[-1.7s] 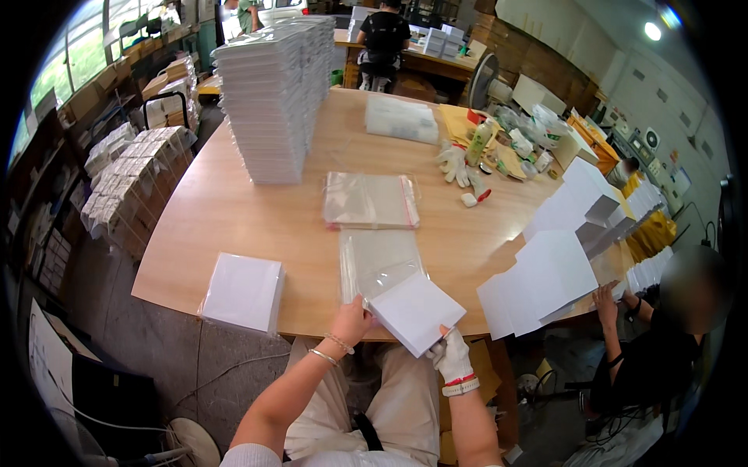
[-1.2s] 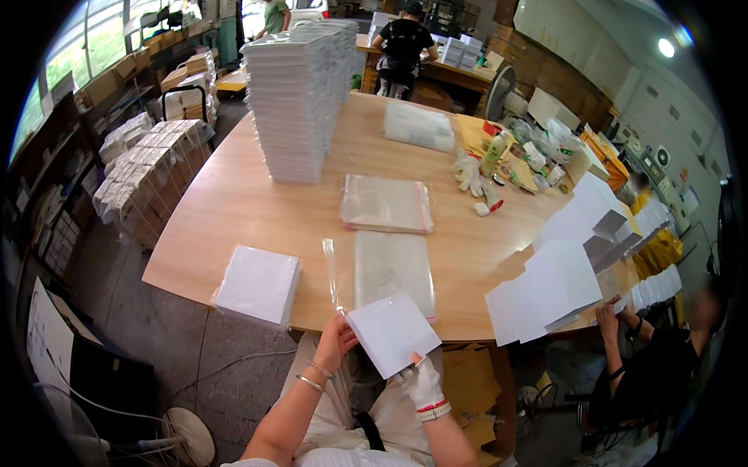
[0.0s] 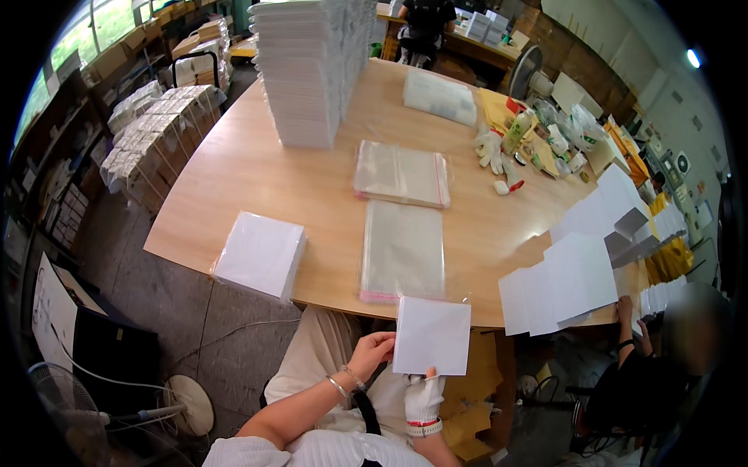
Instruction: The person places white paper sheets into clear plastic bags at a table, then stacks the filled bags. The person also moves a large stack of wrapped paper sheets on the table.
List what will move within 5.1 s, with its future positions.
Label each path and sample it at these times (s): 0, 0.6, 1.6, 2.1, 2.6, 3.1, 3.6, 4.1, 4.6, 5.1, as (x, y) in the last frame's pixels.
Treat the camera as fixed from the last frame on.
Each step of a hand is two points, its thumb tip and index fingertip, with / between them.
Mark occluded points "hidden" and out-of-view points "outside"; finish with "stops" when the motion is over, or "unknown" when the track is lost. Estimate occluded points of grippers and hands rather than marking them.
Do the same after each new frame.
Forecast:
white paper bundle: (432, 336) (428, 339) (434, 293) (434, 293) (434, 296) (445, 299) (436, 298) (356, 268) (256, 249) (260, 249)
clear plastic bag: (432, 332) (428, 334) (432, 299) (432, 301) (431, 305) (443, 302) (435, 297) (356, 268) (256, 249) (260, 249)
left hand: (394, 339)/(399, 335) (401, 334)/(398, 319) (410, 364)/(411, 359) (383, 346)/(390, 355) (373, 346)/(378, 341) (382, 336)/(385, 331) (378, 308)/(374, 303) (303, 286)/(304, 262) (219, 259)/(227, 245) (199, 250)/(204, 236)
right hand: (435, 366)/(433, 357) (439, 370)/(436, 359) (438, 342)/(434, 331) (407, 358)/(409, 358) (485, 387)/(487, 385) (463, 346)/(462, 346) (461, 324)/(461, 336) (380, 309)/(384, 316) (276, 272)/(296, 271) (358, 295)/(356, 281)

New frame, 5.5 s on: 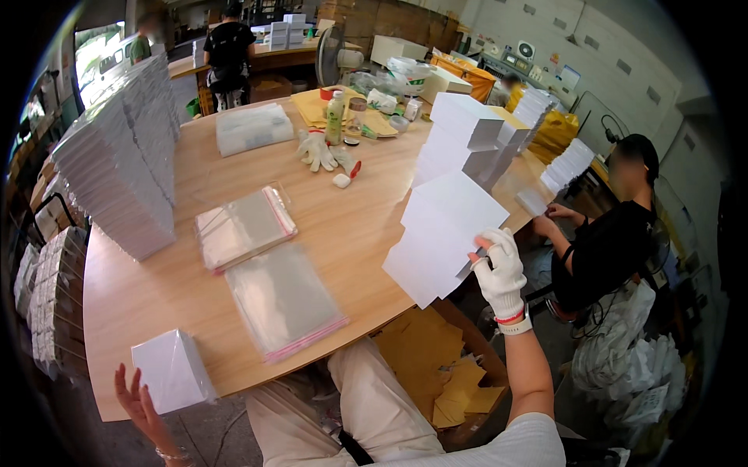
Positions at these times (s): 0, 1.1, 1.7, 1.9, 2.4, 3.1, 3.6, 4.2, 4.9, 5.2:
white paper bundle: (456, 219) (472, 228) (334, 337) (341, 322) (343, 315) (351, 354) (347, 351) (325, 325) (322, 328) (316, 331)
clear plastic bag: hidden (285, 293) (283, 289) (282, 291) (280, 295) (341, 342) (338, 337) (327, 332) (327, 337) (319, 337)
left hand: (139, 391)/(116, 371) (297, 325)/(295, 318) (282, 315)/(282, 308) (275, 315)/(270, 307) (292, 322)/(292, 320) (356, 374)/(353, 364) (356, 382)/(356, 374) (328, 389)/(330, 385) (311, 400)/(317, 394) (311, 396)/(315, 385)
right hand: (478, 257)/(485, 242) (512, 238)/(492, 240) (368, 330)/(360, 329) (368, 320)/(366, 322) (371, 318)/(368, 323) (375, 370)/(371, 369) (371, 376)/(368, 374) (363, 379)/(358, 380) (442, 353)/(441, 349) (379, 356)/(374, 351)

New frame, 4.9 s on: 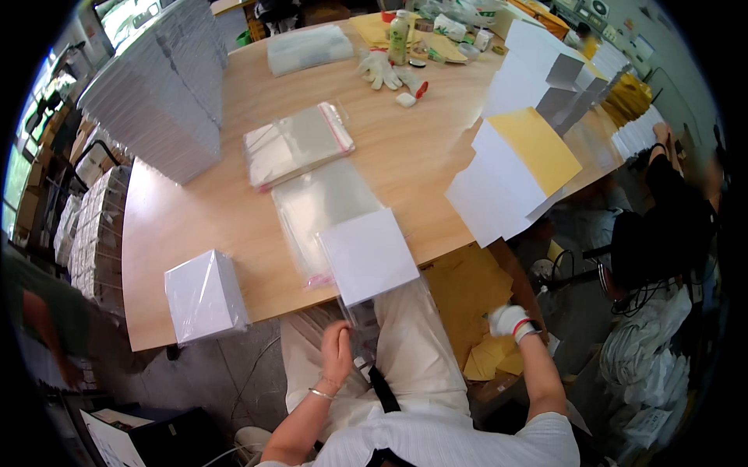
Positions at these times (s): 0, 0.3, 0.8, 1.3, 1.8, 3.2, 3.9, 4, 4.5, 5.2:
white paper bundle: (369, 256) (363, 257) (368, 262) (302, 281) (206, 295) (188, 301) stops
clear plastic bag: (373, 265) (365, 265) (367, 262) (302, 281) (206, 295) (188, 301) stops
clear plastic bag: hidden hidden hidden hidden (242, 272) (259, 261) (322, 222) (323, 223) (328, 220) (334, 222)
yellow paper sheet: (535, 148) (535, 148) (535, 148) (535, 148) (535, 148) (535, 148) (604, 152) (609, 175) hidden hidden
left hand: (346, 332)/(353, 327) (346, 329)/(352, 318) (333, 298)/(337, 308) (272, 324)/(260, 305) (176, 324)/(168, 310) (276, 297)/(274, 294) (347, 251)/(336, 230) (346, 257)/(333, 234) (366, 275)/(348, 246) (336, 319)/(326, 298)
right hand: (489, 300)/(489, 296) (426, 293)/(421, 287) (419, 264)/(426, 272) (355, 296)/(358, 295) (252, 317)/(262, 330) (472, 219)/(477, 215) (602, 196)/(596, 189) (609, 210)/(602, 201) (503, 277)/(503, 278) (550, 210)/(554, 195)

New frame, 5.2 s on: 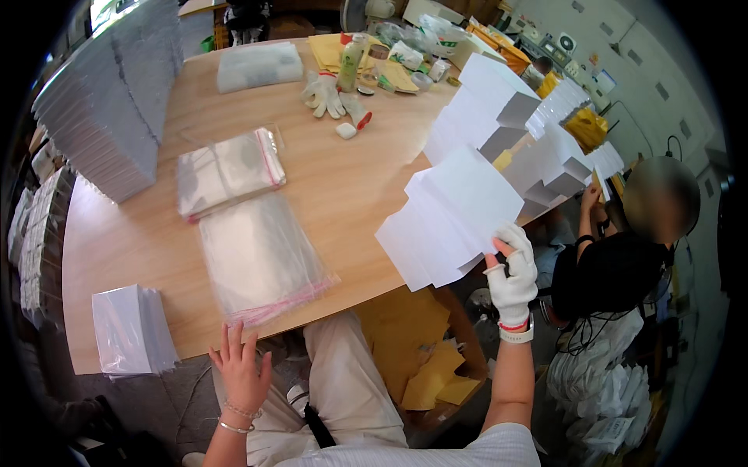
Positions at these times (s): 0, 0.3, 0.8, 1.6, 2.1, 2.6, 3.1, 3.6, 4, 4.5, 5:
white paper bundle: (467, 198) (475, 200) (470, 227) (506, 250) (408, 313) (333, 312) (323, 295) (322, 275) (318, 269) (341, 293) (334, 328)
clear plastic bag: (263, 259) (263, 259) (263, 259) (263, 259) (259, 254) (259, 249) (255, 248) (256, 249) (252, 253) (276, 290) (310, 330)
left hand: (264, 359)/(254, 338) (280, 356)/(280, 343) (443, 273)/(458, 276) (416, 307)/(412, 300) (287, 294)/(281, 292) (265, 285)/(263, 274) (263, 291)/(263, 273) (249, 282)/(240, 274) (253, 280)/(258, 284) (273, 318)/(243, 294) (314, 350)/(310, 340)
right hand: (491, 259)/(496, 244) (499, 263)/(504, 247) (490, 305)/(514, 289) (530, 293)/(522, 264) (443, 339)/(435, 316) (366, 315)/(353, 308) (352, 291)/(341, 292) (349, 274)/(341, 271) (347, 268)/(340, 266) (364, 319)/(361, 300) (357, 358)/(351, 352)

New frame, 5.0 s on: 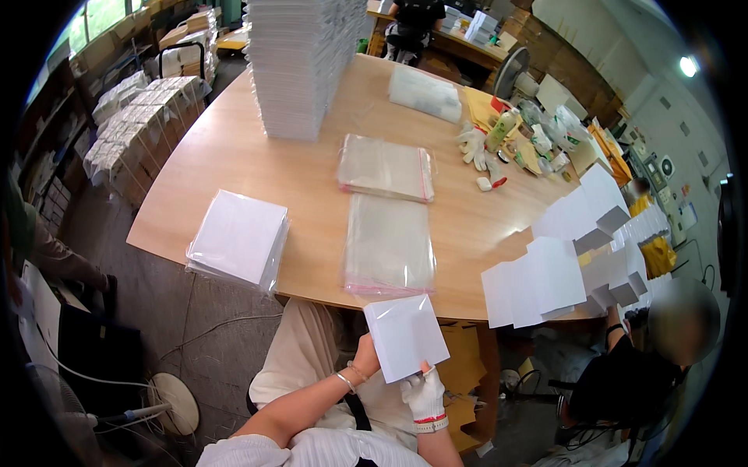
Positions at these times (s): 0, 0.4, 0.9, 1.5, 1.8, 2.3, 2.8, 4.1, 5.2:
white paper bundle: (406, 336) (406, 335) (418, 323) (417, 285) (415, 289) (414, 290) (418, 291) (417, 286) (238, 234)
clear plastic bag: (400, 325) (401, 323) (419, 310) (415, 294) (412, 297) (411, 298) (413, 300) (416, 286) (240, 234)
left hand: (391, 343)/(391, 334) (390, 351)/(391, 345) (393, 366)/(396, 361) (397, 359)/(396, 355) (376, 350)/(373, 338) (365, 346)/(374, 352) (356, 341)/(362, 335) (379, 303)/(372, 294) (204, 219)/(226, 233)
right hand: (427, 363)/(420, 358) (422, 369)/(418, 356) (422, 354)/(418, 350) (425, 335)/(419, 327) (424, 354)/(418, 349) (386, 354)/(389, 351) (468, 390)/(471, 383) (439, 319)/(441, 327) (291, 232)/(280, 241)

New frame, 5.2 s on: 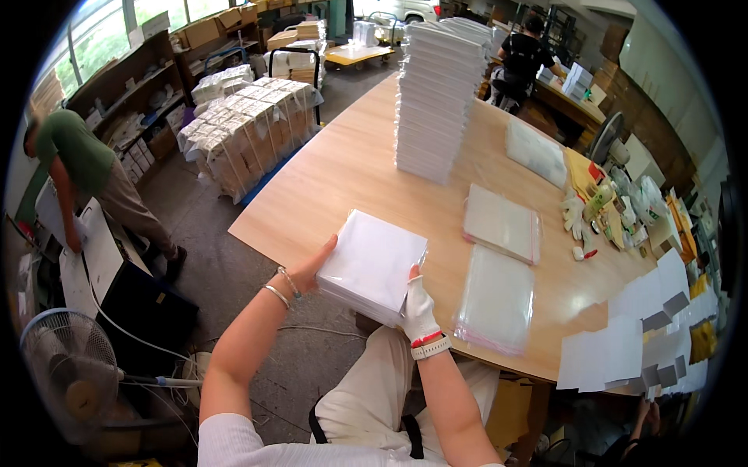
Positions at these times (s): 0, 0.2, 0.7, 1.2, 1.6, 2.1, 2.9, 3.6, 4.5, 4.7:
white paper bundle: (624, 347) (624, 347) (624, 347) (624, 347) (624, 351) (624, 348) (617, 368) (578, 428) (541, 433) (532, 432)
yellow paper sheet: hidden hidden hidden hidden hidden (609, 360) (595, 387) (561, 419) (536, 407) (522, 408)
left hand: (334, 235)/(345, 251) (318, 230)/(322, 240) (382, 322)/(348, 298) (369, 336)/(335, 310) (401, 390)/(393, 349) (434, 396)/(448, 374) (474, 324)/(474, 320) (565, 435)/(568, 428) (527, 435)/(528, 426) (522, 431)/(520, 422)
right hand: (418, 268)/(399, 272) (425, 269)/(409, 273) (411, 226)/(395, 237) (451, 235)/(435, 232) (612, 390)/(622, 383) (612, 391)/(623, 381) (632, 388)/(626, 380) (578, 450)/(573, 435) (544, 458)/(545, 444) (537, 462)/(527, 452)

